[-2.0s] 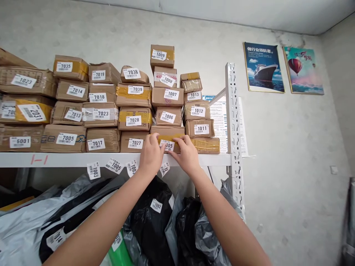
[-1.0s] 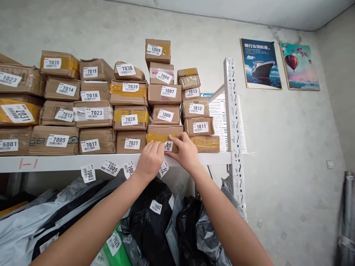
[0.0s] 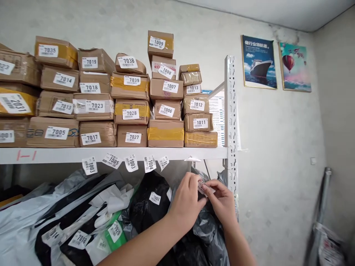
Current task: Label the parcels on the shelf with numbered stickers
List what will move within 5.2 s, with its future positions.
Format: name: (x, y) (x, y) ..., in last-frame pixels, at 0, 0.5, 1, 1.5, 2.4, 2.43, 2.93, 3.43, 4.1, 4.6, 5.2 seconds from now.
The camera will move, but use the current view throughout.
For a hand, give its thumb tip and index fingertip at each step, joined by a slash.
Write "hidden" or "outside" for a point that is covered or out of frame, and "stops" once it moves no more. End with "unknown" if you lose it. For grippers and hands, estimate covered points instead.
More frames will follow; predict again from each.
white sticker 1005: (202, 186) (205, 163) (211, 161) stops
white sticker 1011: (200, 123) (200, 123) (200, 123) (200, 123) (201, 123) (201, 123) (200, 124) (202, 130) (226, 160) (224, 161) (222, 161)
left hand: (203, 195)/(204, 185) (194, 163)/(197, 162) (198, 172)/(202, 169) (196, 167)/(200, 161) (198, 173)/(196, 174) (198, 174)/(195, 175) (197, 131)/(205, 112) (197, 132)/(201, 114) (212, 168)/(214, 166) (209, 173)/(214, 169) (210, 181)/(216, 177)
right hand: (205, 187)/(204, 186) (210, 156)/(214, 160) (214, 155)/(216, 160) (214, 164)/(223, 161) (208, 122)/(207, 121) (208, 122)/(207, 122) (208, 125)/(207, 127) (211, 135)/(209, 137) (224, 157)/(230, 164) unknown

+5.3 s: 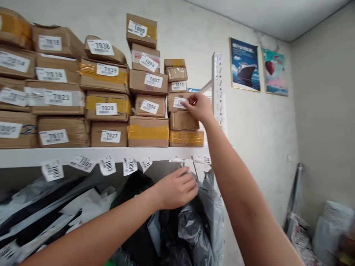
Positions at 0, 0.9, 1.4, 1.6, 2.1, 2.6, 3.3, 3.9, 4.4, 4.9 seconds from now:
white sticker 1012: (180, 103) (184, 105) (183, 105) (186, 107) (194, 113) (206, 122) (156, 166) stops
white sticker 1003: (107, 166) (107, 166) (107, 166) (107, 166) (107, 166) (107, 166) (105, 166) (101, 183) (61, 236) outside
white sticker 1004: (130, 166) (130, 166) (130, 166) (130, 166) (130, 166) (130, 166) (130, 166) (130, 166) (129, 166) (103, 196)
left hand: (193, 191)/(196, 187) (178, 111)/(178, 95) (177, 106)/(179, 95) (178, 104)/(179, 94) (176, 104)/(178, 93) (160, 115)/(164, 101) (105, 168)/(103, 172) (98, 183)/(92, 186) (68, 228)/(72, 226) outside
right hand: (183, 103)/(188, 101) (184, 105)/(184, 104) (184, 105)/(185, 102) (184, 108)/(183, 106) (184, 112)/(184, 111) (198, 123)/(209, 130) (154, 163)/(158, 168) (149, 168)/(160, 166) (127, 170)/(133, 173) (99, 206)/(107, 214)

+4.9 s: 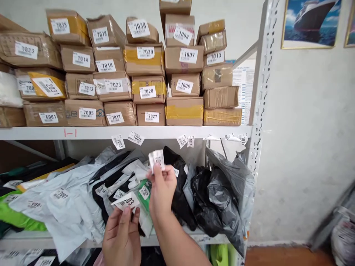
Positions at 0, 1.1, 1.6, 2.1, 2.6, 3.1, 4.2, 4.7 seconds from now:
white sticker 1003: (126, 202) (230, 215) (215, 198) (210, 201) (211, 192) (209, 193) (197, 186) (197, 186)
white sticker 1004: (157, 160) (238, 209) (218, 195) (214, 202) (215, 189) (213, 187) (222, 191) (217, 190)
flat grey mailer bag: (189, 186) (189, 186) (189, 186) (193, 182) (205, 172) stops
crumpled black mailer bag: (202, 199) (202, 199) (214, 180) (220, 174) (220, 174) (220, 174) (217, 175) (214, 179)
left hand: (127, 206)/(124, 207) (206, 206)/(199, 194) (217, 187)/(223, 182) (193, 189)/(198, 186) (205, 191)/(203, 192) (201, 191)/(201, 191) (219, 201)/(218, 190) (206, 192)/(208, 192)
right hand: (159, 166)/(162, 172) (227, 217)/(234, 211) (217, 205)/(220, 197) (209, 211)/(218, 202) (210, 202)/(218, 192) (209, 201)/(217, 191) (228, 203)/(228, 192) (223, 202)/(224, 189)

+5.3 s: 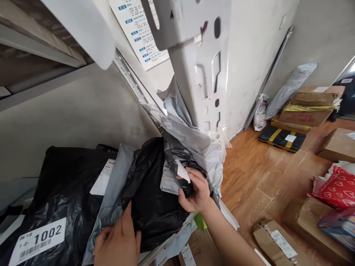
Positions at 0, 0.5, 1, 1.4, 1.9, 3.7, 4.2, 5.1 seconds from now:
white sticker 1004: (183, 171) (189, 173) (193, 171) (176, 177) (161, 202) (161, 235) stops
crumpled black mailer bag: (153, 192) (158, 207) (151, 203) (150, 205) (141, 230) hidden hidden (137, 210)
crumpled dark grey mailer bag: (183, 157) (179, 158) (180, 155) (180, 156) (182, 166) stops
left hand: (133, 229)/(132, 205) (143, 172)/(147, 161) (124, 179)/(127, 162) (123, 179)/(125, 162) (145, 254)/(133, 226) unknown
right hand: (182, 191)/(191, 175) (177, 187)/(191, 180) (180, 184)/(194, 178) (178, 190)/(181, 182) (164, 220)/(168, 209) unknown

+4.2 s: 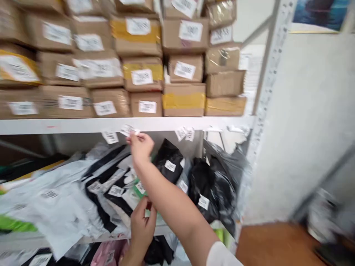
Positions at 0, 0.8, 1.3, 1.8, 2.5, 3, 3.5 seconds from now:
white sticker 1005: (129, 132) (229, 193) (222, 196) (214, 199) hidden hidden hidden
crumpled dark grey mailer bag: (223, 186) (223, 186) (222, 182) (220, 181) (219, 181) (218, 176) (216, 173)
left hand: (154, 204)/(156, 209) (209, 190)/(212, 196) (219, 198)/(221, 197) (214, 209)/(216, 206) outside/(157, 260) (102, 191)/(104, 192) (104, 139)/(98, 142)
right hand: (131, 132)/(134, 136) (233, 191)/(235, 198) (225, 200)/(232, 205) unknown

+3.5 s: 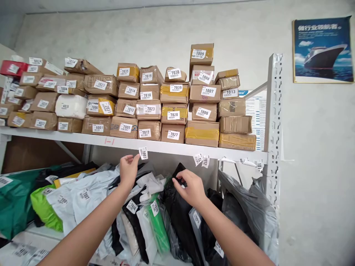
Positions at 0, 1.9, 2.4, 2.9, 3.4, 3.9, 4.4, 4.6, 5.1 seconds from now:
white sticker 1008: (205, 77) (208, 77) (209, 76) (212, 76) (214, 75) (185, 155) (179, 156) stops
left hand: (141, 154)/(135, 155) (204, 76)/(203, 79) unknown
right hand: (176, 179)/(178, 179) (204, 80)/(213, 75) (202, 84)/(213, 74) (208, 80)/(210, 74) (202, 84)/(214, 69) (226, 125)/(228, 112) (200, 170)/(199, 162) (205, 172)/(204, 170) (229, 169)/(230, 164)

